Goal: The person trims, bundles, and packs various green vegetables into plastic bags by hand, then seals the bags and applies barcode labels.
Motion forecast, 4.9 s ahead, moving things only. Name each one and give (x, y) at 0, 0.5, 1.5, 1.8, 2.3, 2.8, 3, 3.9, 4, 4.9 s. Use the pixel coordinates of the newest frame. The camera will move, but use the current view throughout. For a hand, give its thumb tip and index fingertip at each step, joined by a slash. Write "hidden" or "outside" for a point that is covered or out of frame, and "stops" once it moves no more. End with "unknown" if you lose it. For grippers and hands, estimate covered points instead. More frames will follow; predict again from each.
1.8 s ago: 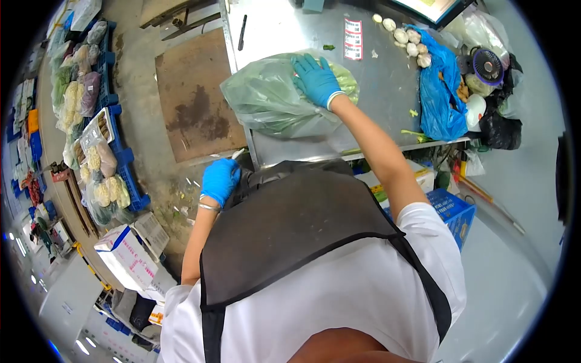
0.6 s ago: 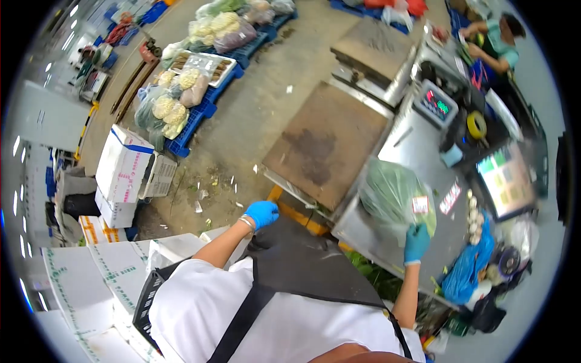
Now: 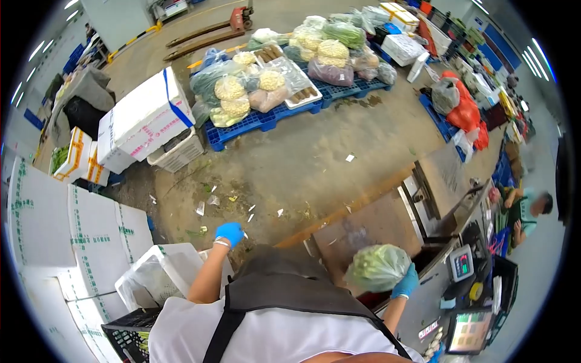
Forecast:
green plastic bag of leafy vegetables: (378, 269) (358, 200) (322, 102) (311, 94) (276, 34) (280, 40) stops
left hand: (243, 233)/(239, 233) (255, 174)/(252, 177) (244, 85)/(247, 88) (272, 94)/(273, 97) (308, 82)/(310, 87) (307, 89)/(312, 92) (305, 131)/(309, 134) (302, 162)/(304, 159) (292, 155)/(293, 153) (273, 99)/(276, 101)
right hand: (413, 263)/(406, 262) (373, 167)/(372, 175) (322, 54)/(325, 58) (309, 48)/(309, 50) (287, 9)/(286, 8) (280, 57)/(278, 60) (272, 76)/(273, 81) (307, 71)/(308, 75) (314, 68)/(315, 73) (344, 55)/(344, 59)

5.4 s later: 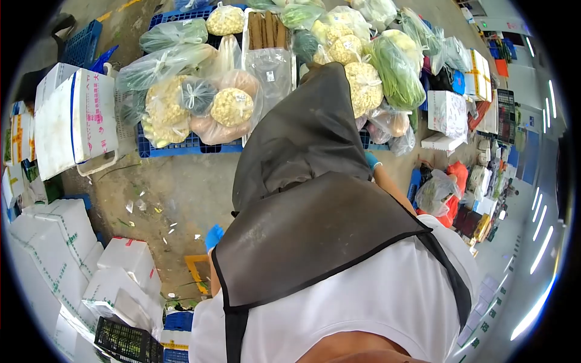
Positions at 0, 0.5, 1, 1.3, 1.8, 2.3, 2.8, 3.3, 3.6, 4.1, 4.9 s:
green plastic bag of leafy vegetables: (302, 15) (302, 15) (300, 23) (304, 12) (320, 4) (320, 4) hidden hidden hidden hidden hidden
left hand: (217, 227)/(220, 225) (261, 217)/(260, 217) (287, 203)/(283, 205) (280, 175)/(276, 173) (295, 186)/(294, 183) (271, 246)/(267, 245) (296, 240)/(293, 238) (265, 270)/(267, 268) (243, 301)/(246, 300) (210, 326)/(209, 322) (237, 361)/(240, 359)
right hand: (356, 151)/(351, 153) (342, 40)/(340, 43) (310, 17)/(309, 19) outside outside (344, 44)/(344, 46) (226, 123)/(228, 126) (135, 219)/(135, 216) (140, 288)/(140, 285) (144, 235)/(144, 236) (153, 315)/(154, 311)

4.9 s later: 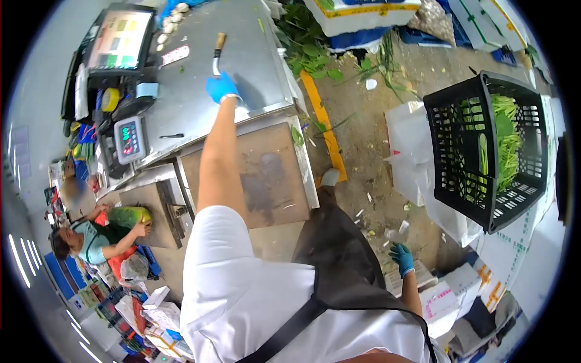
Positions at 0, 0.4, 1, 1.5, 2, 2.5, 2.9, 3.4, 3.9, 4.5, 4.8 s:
curved knife with wooden handle: (218, 54) (217, 55) (354, 261) (397, 333) (402, 331) (399, 334) (388, 339) outside (413, 321) (415, 333) (415, 328)
white foam box lid: (430, 327) (430, 327) (430, 327) (430, 327) (430, 327) (430, 327) (406, 326) outside (417, 341) stops
left hand: (224, 72)/(220, 81) (228, 62)/(221, 67) (384, 265)/(386, 267) (371, 283)/(382, 276) (374, 297)/(377, 290) (395, 285)/(396, 279) (382, 272)/(380, 266) (389, 282)/(388, 276) (341, 266)/(340, 262) (368, 284)/(365, 280) (377, 315)/(377, 308)
right hand: (397, 245)/(393, 244) (386, 282)/(384, 283) (384, 271)/(385, 257) (394, 328)/(391, 328) (401, 327)/(397, 325) (398, 331)/(395, 329) (389, 341)/(389, 338) outside (408, 320)/(406, 316) (409, 332)/(411, 330) (409, 330)/(411, 329)

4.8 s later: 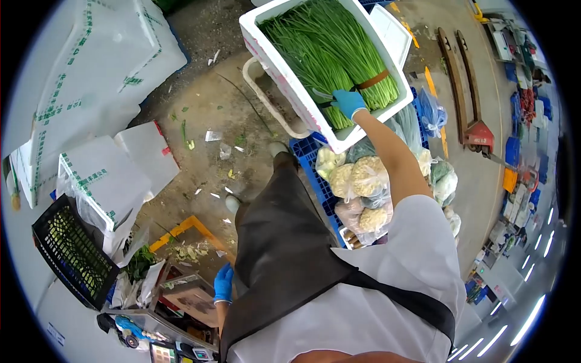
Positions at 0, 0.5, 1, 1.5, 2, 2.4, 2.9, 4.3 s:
curved knife with wooden handle: (325, 96) (322, 54) (187, 216) (199, 324) (153, 302) hidden hidden hidden
large bundle of green chives with black band: (309, 71) (323, 83) (191, 253) (196, 321) (164, 319) (134, 321) (130, 331) (144, 324)
left hand: (231, 271)/(228, 264) (244, 268)/(241, 262) (239, 275)/(238, 267) (210, 315)/(207, 305) (177, 328)/(173, 320) (139, 335)/(140, 335) (137, 346)/(137, 345) (152, 338)/(155, 342)
right hand: (335, 107)/(336, 96) (325, 74)/(341, 74) (187, 245)/(204, 251) (204, 341)/(202, 338) (145, 318)/(153, 310) (132, 322)/(140, 320) (129, 330)/(133, 329) (132, 328)/(135, 329)

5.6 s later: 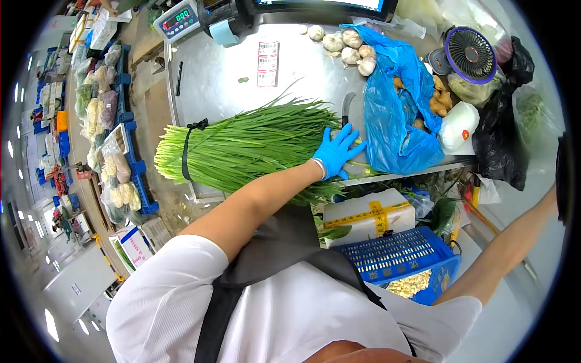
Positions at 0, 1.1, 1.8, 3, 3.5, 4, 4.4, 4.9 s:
clear plastic bag: hidden (93, 152) (146, 145) (138, 168) (138, 168) (138, 168) (134, 150) (120, 163)
handful of green chives: hidden hidden hidden (151, 159) (147, 156) (99, 176) (91, 196) (120, 199)
left hand: (346, 179)/(365, 143) (112, 180)/(112, 164) (131, 172)/(134, 167) (169, 180)/(167, 154) (138, 158)/(144, 145) (156, 193)/(148, 204) (140, 183)/(139, 186) (119, 185)/(119, 182)

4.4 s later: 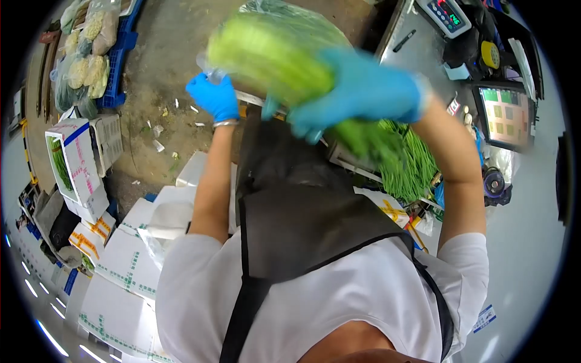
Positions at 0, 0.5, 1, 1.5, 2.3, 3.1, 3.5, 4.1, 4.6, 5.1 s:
clear plastic bag: (286, 32) (263, 31) (278, 36) (282, 31) (287, 47) stops
handful of green chives: (304, 82) (270, 107) (270, 100) (280, 36) stops
left hand: (222, 76)/(213, 78) (204, 60)/(199, 54) (211, 66)/(223, 57) (190, 34)/(190, 27) (207, 46)/(167, 25) (210, 43)/(184, 25) (200, 51)/(176, 35) (205, 48)/(186, 32) (202, 49)/(179, 32) (387, 139)/(405, 117)
right hand: (293, 113)/(279, 106) (241, 82)/(235, 99) (291, 34)/(285, 35) (301, 30)/(295, 31) (397, 124)/(398, 117) (385, 111)/(394, 105) (399, 122)/(405, 113) (404, 115)/(407, 112) (401, 125)/(407, 122) (401, 136)/(405, 128)

